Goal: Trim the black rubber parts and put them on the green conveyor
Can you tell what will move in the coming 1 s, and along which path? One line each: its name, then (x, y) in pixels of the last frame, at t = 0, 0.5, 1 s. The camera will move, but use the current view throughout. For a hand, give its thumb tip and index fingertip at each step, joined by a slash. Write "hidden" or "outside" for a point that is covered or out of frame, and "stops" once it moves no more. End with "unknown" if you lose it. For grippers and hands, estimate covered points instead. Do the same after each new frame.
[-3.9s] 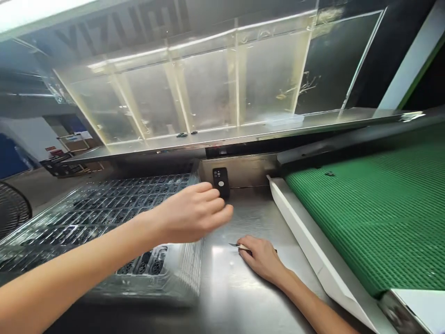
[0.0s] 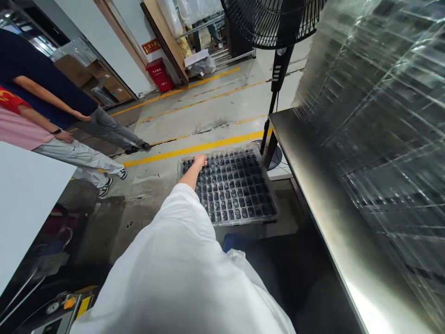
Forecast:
left hand: (210, 153)/(208, 155) (211, 152)/(208, 153) (283, 222)/(258, 215)

